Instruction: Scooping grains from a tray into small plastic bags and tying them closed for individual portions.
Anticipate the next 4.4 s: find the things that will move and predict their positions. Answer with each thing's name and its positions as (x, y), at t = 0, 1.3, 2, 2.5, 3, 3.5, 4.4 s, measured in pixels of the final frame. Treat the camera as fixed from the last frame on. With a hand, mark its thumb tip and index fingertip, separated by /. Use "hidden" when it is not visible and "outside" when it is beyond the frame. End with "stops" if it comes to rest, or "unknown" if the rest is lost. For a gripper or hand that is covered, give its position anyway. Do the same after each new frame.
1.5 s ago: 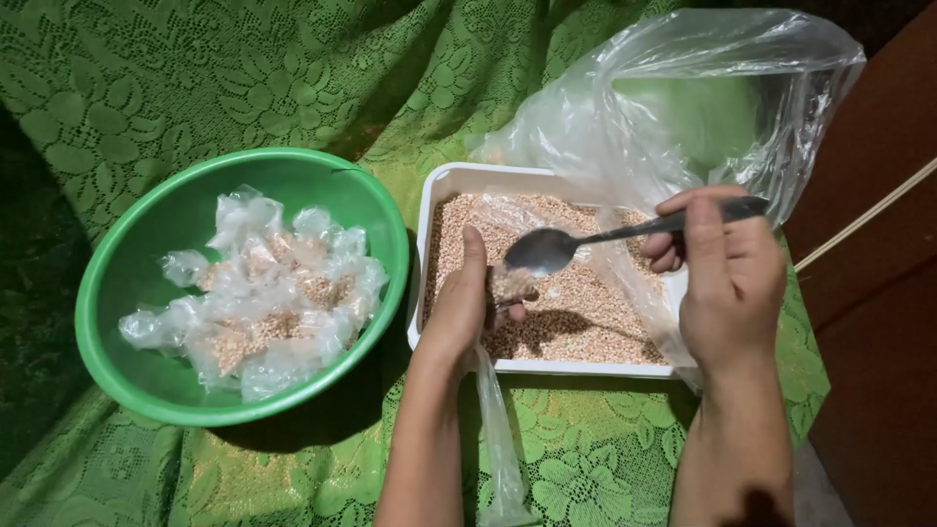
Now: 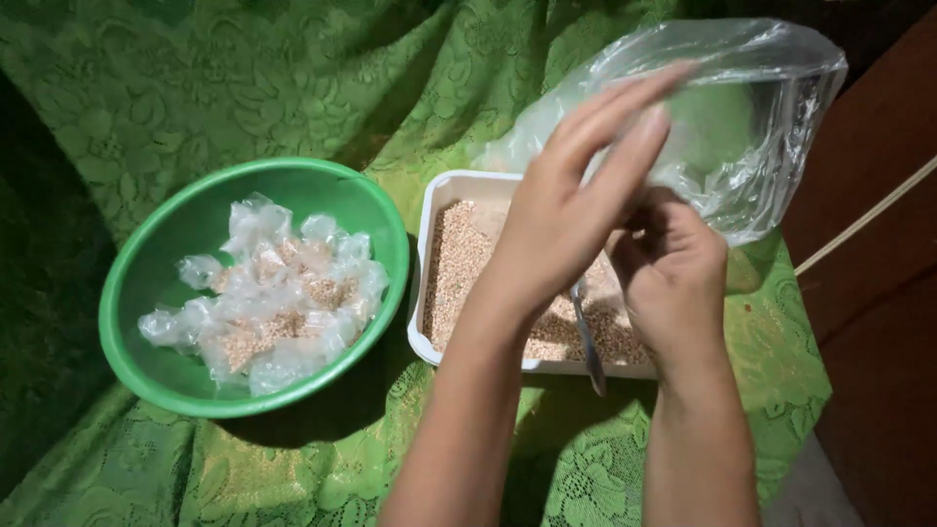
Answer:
small clear plastic bag: hidden (606, 259) (614, 256) (649, 238) (575, 271) (545, 260) (565, 251)
left hand: (665, 123)/(693, 66) (595, 315)/(583, 280) (626, 295)/(613, 267) (553, 278)/(543, 275) (575, 286)/(567, 274) (548, 252)/(549, 230) (569, 256)/(551, 230)
right hand: (608, 240)/(607, 219) (644, 229)/(680, 202) (619, 240)/(629, 222) (753, 182)/(793, 183) (610, 250)/(606, 236) (535, 293)/(548, 259) (570, 268)/(579, 267)

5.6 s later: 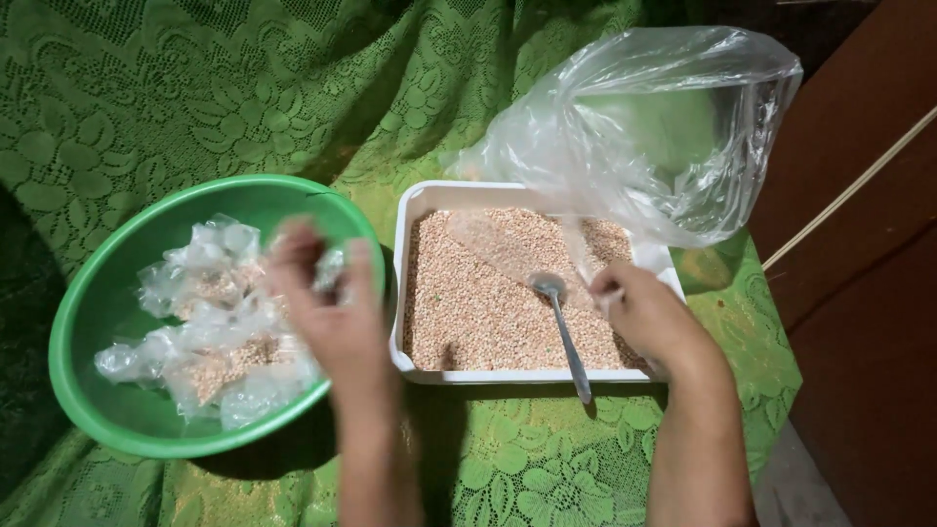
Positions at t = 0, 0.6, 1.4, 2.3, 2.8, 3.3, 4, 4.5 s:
metal spoon: (565, 334) (565, 334) (565, 334) (647, 254) (613, 245) (573, 266) (533, 270) (601, 266)
small clear plastic bag: (589, 271) (499, 264) (527, 284) (438, 302) (440, 316) (437, 311) (445, 307) (478, 312)
left hand: (375, 237)/(312, 225) (430, 245)/(427, 234) (556, 282)/(517, 232) (423, 246)/(420, 238) (428, 246)/(448, 263) (417, 239)/(450, 265) (397, 237)/(461, 272) (460, 255)/(480, 316)
right hand: (609, 321)/(589, 306) (581, 307)/(574, 279) (575, 264)/(568, 253) (623, 261)/(621, 253) (624, 238)/(604, 265) (586, 243)/(568, 279) (545, 263)/(533, 287) (623, 241)/(601, 272)

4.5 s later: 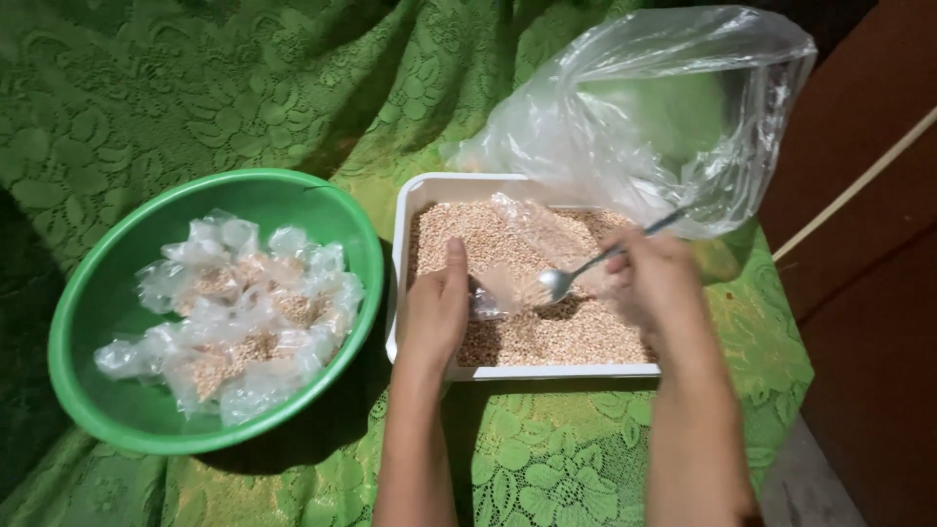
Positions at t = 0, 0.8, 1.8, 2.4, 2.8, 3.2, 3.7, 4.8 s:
metal spoon: (603, 256) (617, 247) (595, 229) (583, 272) (588, 278) (637, 246) (608, 238) (590, 261)
small clear plastic bag: (477, 305) (486, 304) (467, 328) (459, 320) (458, 320) (486, 302) (482, 308) (475, 308)
left hand: (460, 246)/(482, 308) (461, 247)/(485, 311) (507, 281)/(513, 262) (478, 258)/(477, 234) (452, 227)/(483, 265) (473, 251)/(484, 318) (473, 248)/(463, 309) (462, 241)/(486, 300)
right hand: (628, 230)/(605, 262) (662, 206)/(628, 225) (633, 211)/(589, 227) (602, 249)/(588, 282) (601, 253)/(586, 277) (690, 208)/(646, 228) (643, 205)/(608, 230) (607, 235)/(582, 262)

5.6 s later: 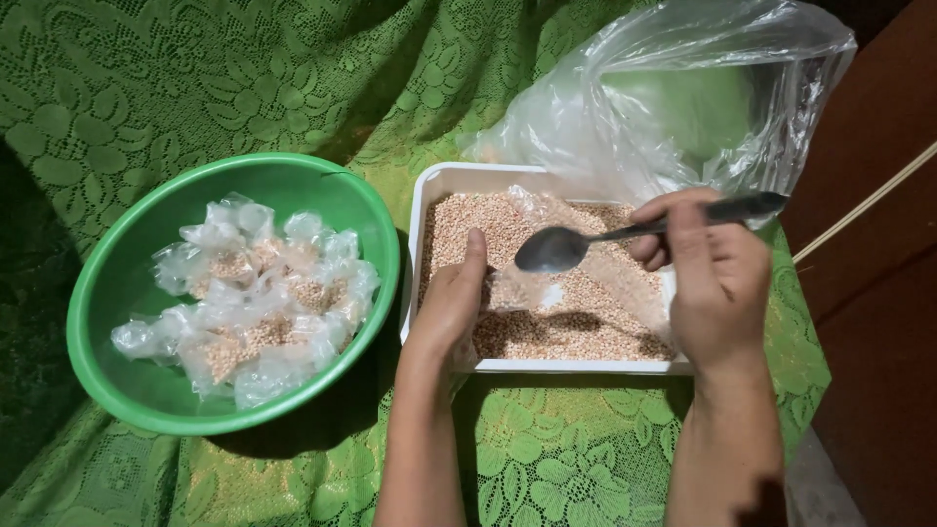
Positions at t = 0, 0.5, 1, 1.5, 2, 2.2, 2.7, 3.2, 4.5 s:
metal spoon: (637, 230) (611, 283) (584, 331) stops
small clear plastic bag: (488, 300) (481, 315) (534, 323) (599, 245) (676, 236) (687, 236) (700, 238) (609, 251) (551, 247)
left hand: (479, 230)/(469, 289) (474, 223)/(502, 217) (576, 285)/(586, 256) (579, 282)/(547, 196) (577, 277)/(579, 294) (583, 278)/(582, 300) (597, 273)/(581, 308) (519, 237)/(511, 230) (559, 236)/(556, 227)
right hand: (681, 207)/(640, 222) (616, 306)/(592, 280) (619, 207)/(619, 207) (659, 200)/(675, 200) (811, 197)/(837, 205) (844, 188)/(844, 208) (863, 187)/(864, 207) (713, 242)/(716, 218) (559, 277)/(565, 261)

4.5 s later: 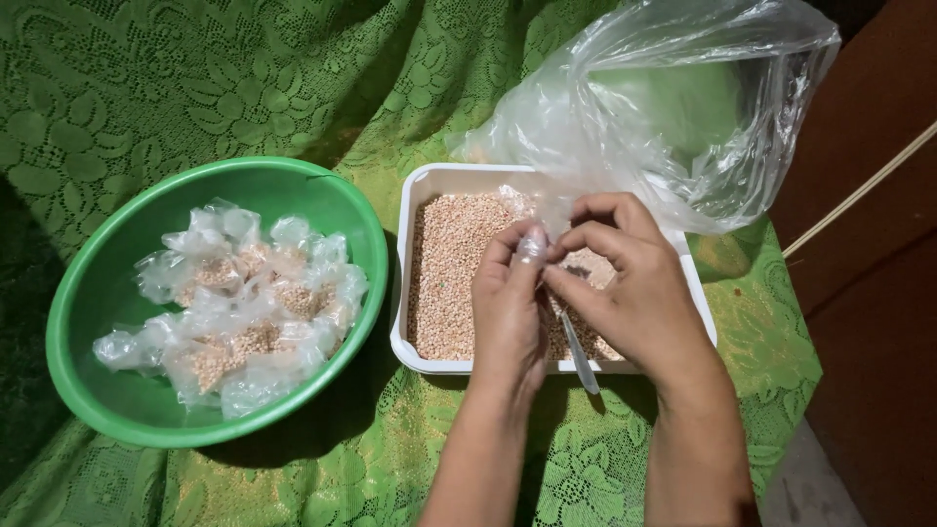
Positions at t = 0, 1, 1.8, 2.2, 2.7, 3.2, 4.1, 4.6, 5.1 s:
metal spoon: (571, 334) (571, 334) (571, 334) (558, 317) (662, 226) (629, 239) (631, 248) (588, 247) (583, 286)
small clear plastic bag: (527, 202) (562, 239) (435, 272) (373, 308) (491, 279) (491, 287) (495, 301) (483, 298) (485, 292)
left hand: (544, 235)/(542, 226) (264, 240)/(248, 213) (363, 210)/(350, 213) (357, 269)/(359, 258) (476, 236)/(494, 268) (487, 252)/(493, 279) (496, 268)/(496, 313) (469, 244)/(470, 306) (462, 237)/(500, 291)
right hand: (545, 276)/(550, 260) (578, 304)/(581, 290) (591, 309)/(575, 293) (561, 340)/(540, 340) (675, 215)/(667, 216) (650, 224)/(625, 254) (675, 213)/(638, 230) (606, 231)/(579, 256) (595, 256)/(582, 283)

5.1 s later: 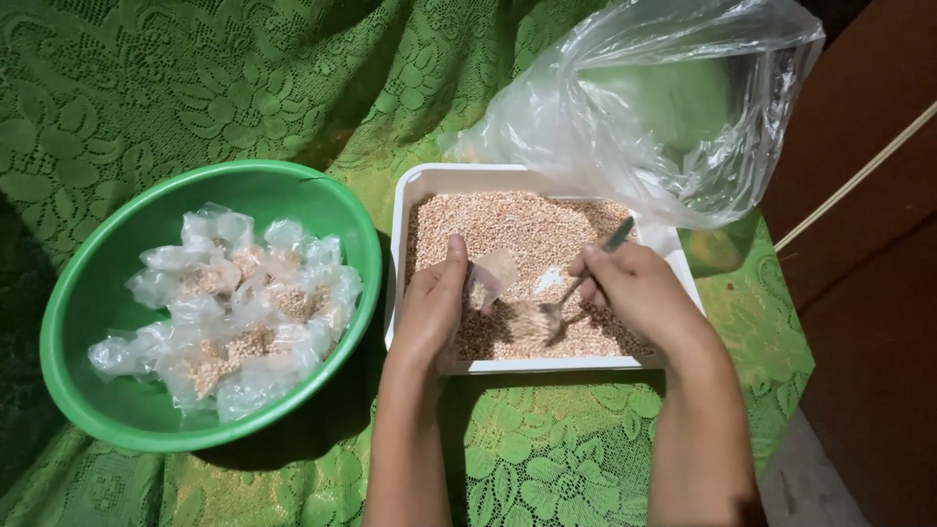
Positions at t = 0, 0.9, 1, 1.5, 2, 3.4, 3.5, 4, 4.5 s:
metal spoon: (577, 283) (594, 238) (628, 230) (589, 262) (650, 237) (571, 282) stops
small clear plastic bag: (480, 290) (486, 299) (485, 297) (489, 294) (493, 298) (530, 293) (539, 293) (578, 255) (526, 281)
left hand: (457, 236)/(495, 289) (467, 243)/(461, 305) (465, 238)/(496, 310) (462, 250)/(490, 309) (475, 251)/(492, 317) (525, 236)/(537, 215) (545, 242)/(559, 224) (521, 290)/(508, 275) (505, 256)/(513, 247)
right hand: (588, 253)/(577, 280) (612, 219)/(586, 265) (661, 207)/(626, 245) (606, 240)/(582, 261) (704, 206)/(660, 223) (550, 237)/(560, 195) (559, 223)/(568, 212) (676, 240)/(655, 220) (530, 305)/(521, 295)

